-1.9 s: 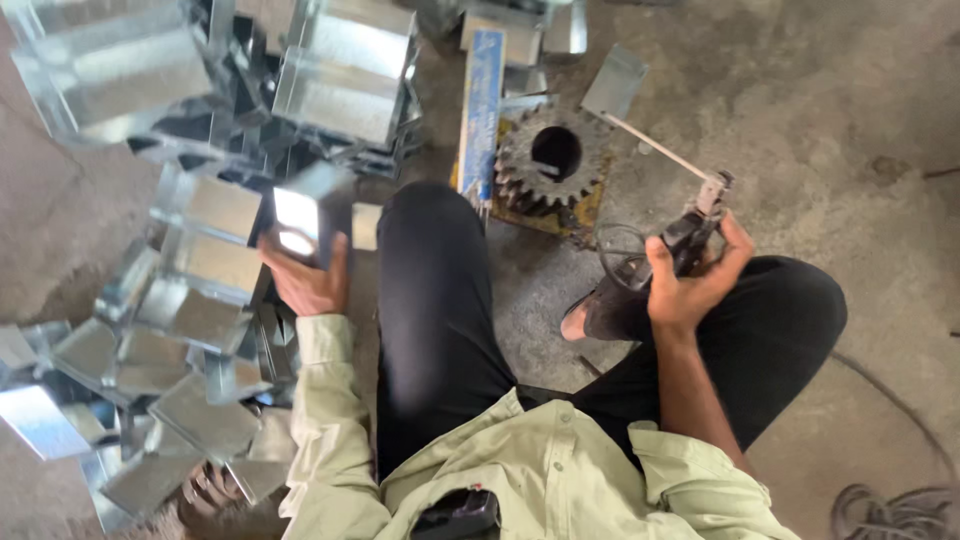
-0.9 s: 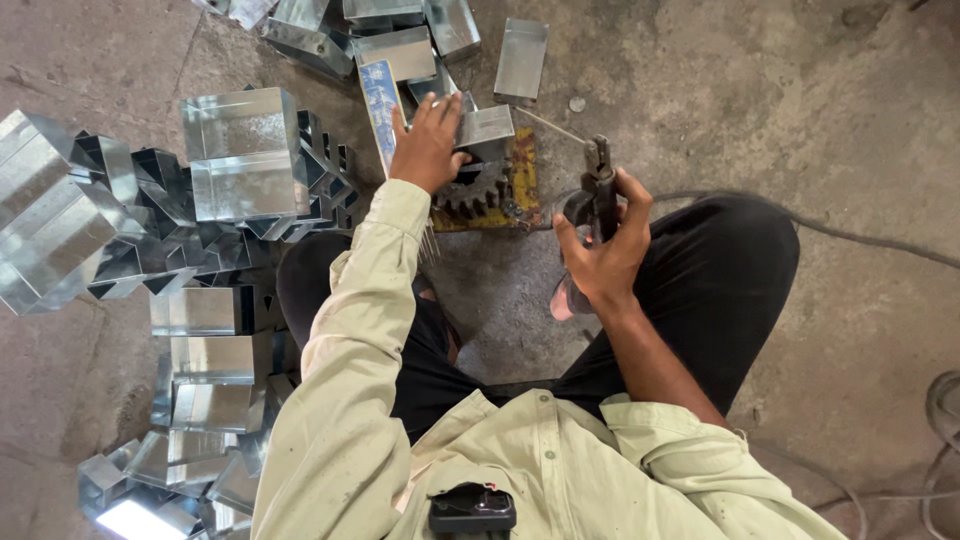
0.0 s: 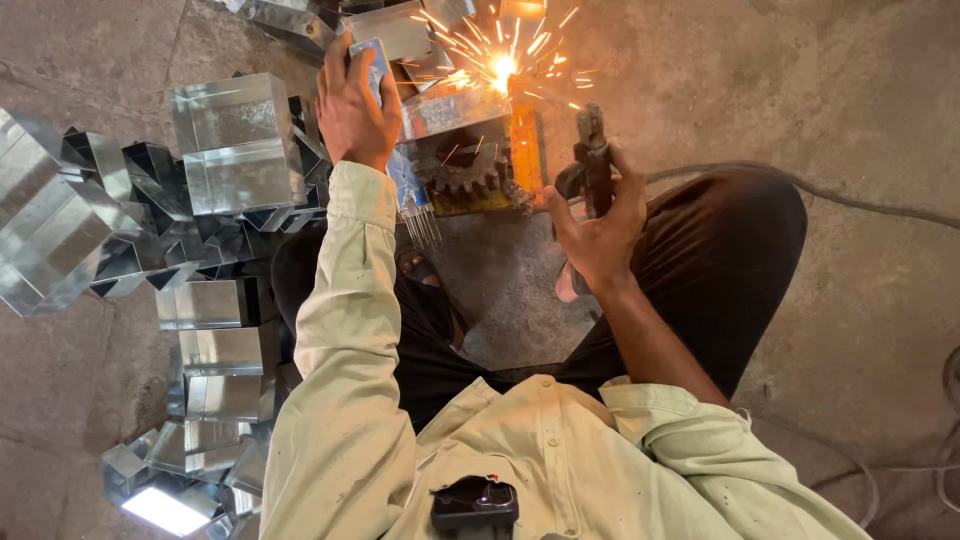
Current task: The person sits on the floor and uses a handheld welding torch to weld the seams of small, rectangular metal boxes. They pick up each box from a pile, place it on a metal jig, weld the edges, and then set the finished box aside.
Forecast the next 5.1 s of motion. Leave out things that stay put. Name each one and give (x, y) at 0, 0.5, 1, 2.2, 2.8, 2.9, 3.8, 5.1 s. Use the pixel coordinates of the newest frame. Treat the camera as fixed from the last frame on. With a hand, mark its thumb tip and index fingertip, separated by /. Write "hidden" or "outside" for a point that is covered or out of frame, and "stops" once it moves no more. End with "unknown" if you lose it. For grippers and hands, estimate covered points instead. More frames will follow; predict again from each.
rectangular galvanized metal box: (456, 114) (456, 114) (456, 114) (439, 83) (442, 90) (441, 91) (441, 86) (432, 116)
left hand: (384, 79)/(369, 52) (382, 80)/(371, 56) (386, 78)/(375, 52) (429, 89)/(429, 85) (439, 94)/(450, 112) (440, 94)/(450, 114) (446, 95)/(446, 104) (457, 92)/(463, 69)

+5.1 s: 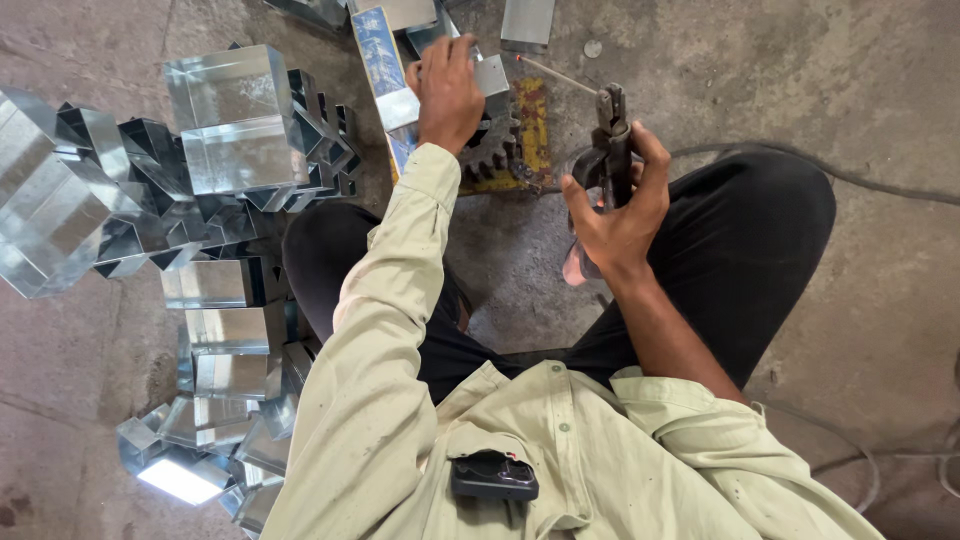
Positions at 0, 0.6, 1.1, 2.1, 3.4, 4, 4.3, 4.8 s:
rectangular galvanized metal box: (441, 94) (462, 91) (468, 93) (468, 93) (455, 62) (456, 73) (456, 67) (461, 65)
left hand: (467, 69)/(472, 43) (480, 122)/(472, 51) (412, 70)/(408, 3) (406, 73)/(411, 9) (451, 68)/(444, 60) (447, 73)/(453, 91) (432, 64)/(437, 79) (432, 70)/(438, 76)
right hand: (568, 175)/(632, 127) (565, 174)/(626, 124) (567, 181)/(597, 137) (562, 180)/(625, 127) (578, 171)/(642, 123) (570, 179)/(624, 128) (570, 180)/(614, 136) (575, 176)/(622, 129)

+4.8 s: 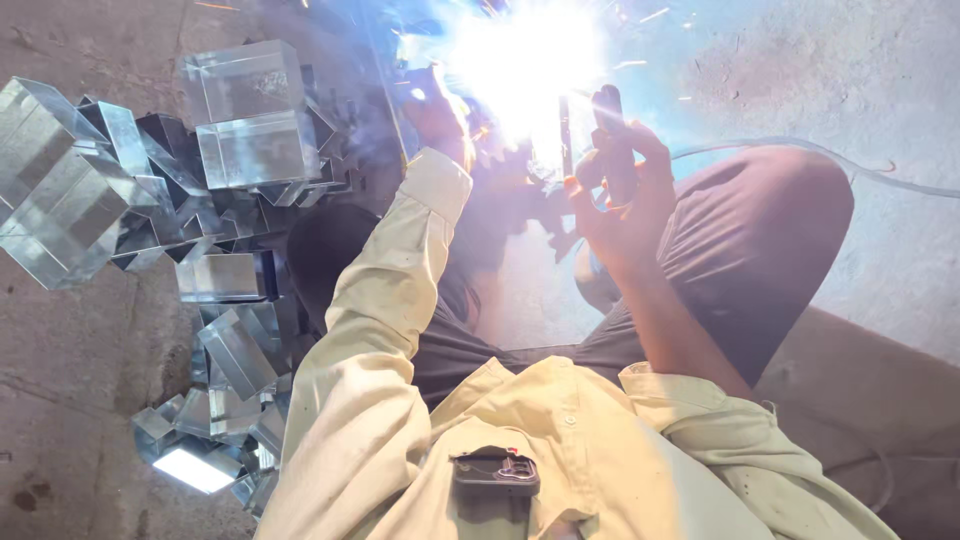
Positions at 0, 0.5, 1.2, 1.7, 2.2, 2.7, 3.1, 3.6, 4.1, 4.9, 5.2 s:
black welding electrode holder with rod: (612, 147) (622, 143) (624, 164) (601, 175) (597, 168) (592, 187) (572, 174) (588, 183) (605, 173) (599, 164) (603, 162)
rectangular galvanized metal box: (459, 63) (456, 58) outside hidden hidden hidden hidden hidden hidden hidden hidden
rectangular galvanized metal box: hidden hidden hidden hidden (352, 278) (343, 264) (354, 281) (326, 296) (316, 157) (447, 101) (453, 104)
left hand: (430, 68)/(436, 74) (456, 68)/(459, 67) outside (122, 157)/(156, 148) (401, 346)/(374, 342) (387, 292)/(386, 285) (388, 289)/(374, 279) (338, 246)/(304, 250) (331, 178)/(309, 118) (457, 114)/(451, 56) (453, 120)/(449, 57)
right hand: (573, 179)/(622, 133) (578, 164)/(644, 125) (578, 182)/(648, 134) (567, 193)/(621, 143) (587, 184)/(610, 142) (565, 201)/(616, 161) (547, 196)/(589, 148) (550, 201)/(605, 151) (567, 188)/(626, 144) (553, 188)/(614, 144) (557, 182)/(614, 143)

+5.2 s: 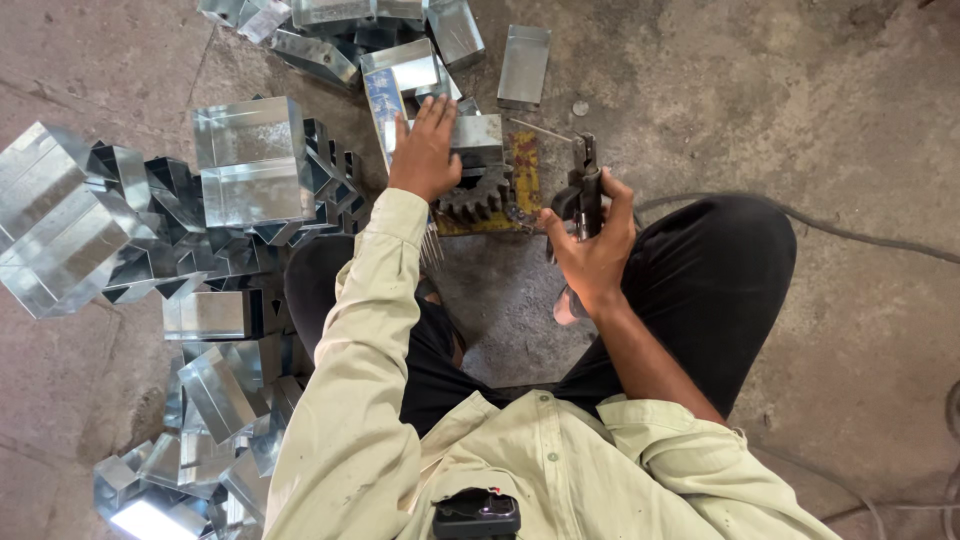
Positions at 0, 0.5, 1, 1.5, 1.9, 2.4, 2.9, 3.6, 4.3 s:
black welding electrode holder with rod: (588, 192) (585, 184) (589, 189) (587, 189) (585, 187) (607, 182) (602, 181) (580, 194) (582, 186)
left hand: (451, 157)/(450, 102) (403, 108)/(399, 60) (392, 104)/(386, 66) (395, 109)/(393, 74) (397, 107)/(395, 75) (389, 101)/(379, 59) (468, 173)/(452, 101) (442, 124)/(449, 133) (434, 123)/(450, 135)
right hand: (546, 209)/(597, 175) (547, 210)/(588, 175) (550, 203)/(602, 170) (547, 206)/(598, 172) (548, 209)/(591, 175) (570, 199)/(627, 168) (564, 201)/(621, 168) (543, 215)/(598, 174) (543, 214)/(593, 169)

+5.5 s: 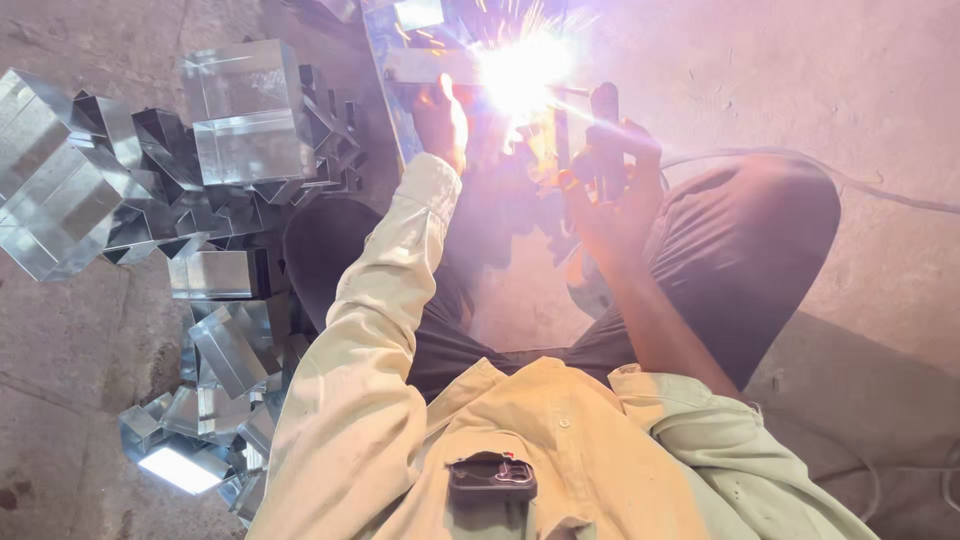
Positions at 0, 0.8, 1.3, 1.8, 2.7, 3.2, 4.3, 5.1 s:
black welding electrode holder with rod: (605, 144) (626, 139) (626, 138) (621, 143) (610, 144) (625, 140) (612, 145) (591, 152)
rectangular galvanized metal box: (449, 73) (445, 75) (462, 101) (459, 102) (465, 97) (465, 97) (441, 69) (439, 70)
left hand: (442, 75)/(451, 75) (440, 73)/(455, 87) (464, 144)/(469, 141) (461, 83)/(459, 85) (425, 39)/(421, 24) (375, 27)/(355, 4) (437, 67)/(447, 71) (397, 54)/(396, 66)
right hand: (565, 173)/(614, 126) (583, 165)/(649, 119) (583, 165)/(650, 120) (579, 167)/(646, 123) (569, 170)/(621, 126) (584, 163)/(646, 120) (565, 168)/(631, 123) (548, 181)/(600, 132)

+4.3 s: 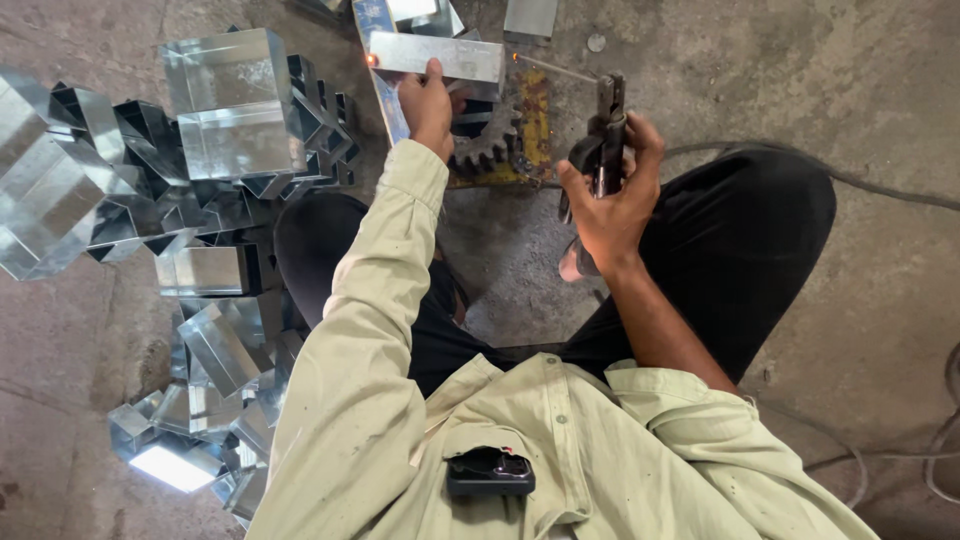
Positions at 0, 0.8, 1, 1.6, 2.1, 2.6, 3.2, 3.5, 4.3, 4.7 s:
black welding electrode holder with rod: (609, 138) (589, 145) (592, 143) (606, 132) (607, 147) (607, 156) (548, 175) (547, 180) (559, 165) (647, 141)
rectangular galvanized metal box: (219, 349) (219, 349) (219, 349) (219, 349) (219, 349) (219, 349) (219, 349) (219, 349) (199, 344) (251, 153)
left hand: (433, 60)/(443, 64) (393, 47)/(391, 59) (363, 42)/(352, 55) (374, 78)/(363, 73) (422, 65)/(428, 72) outside (256, 269)/(211, 258) (290, 262)/(252, 266) (202, 371)/(181, 386) (270, 213)/(190, 203)
right hand: (563, 161)/(628, 116) (546, 175)/(598, 125) (551, 174)/(602, 122) (564, 159)/(629, 110) (568, 167)/(633, 123) (569, 167)/(627, 127) (523, 186)/(568, 148) (524, 192)/(572, 150) (537, 182)/(577, 137) (650, 122)/(657, 99)

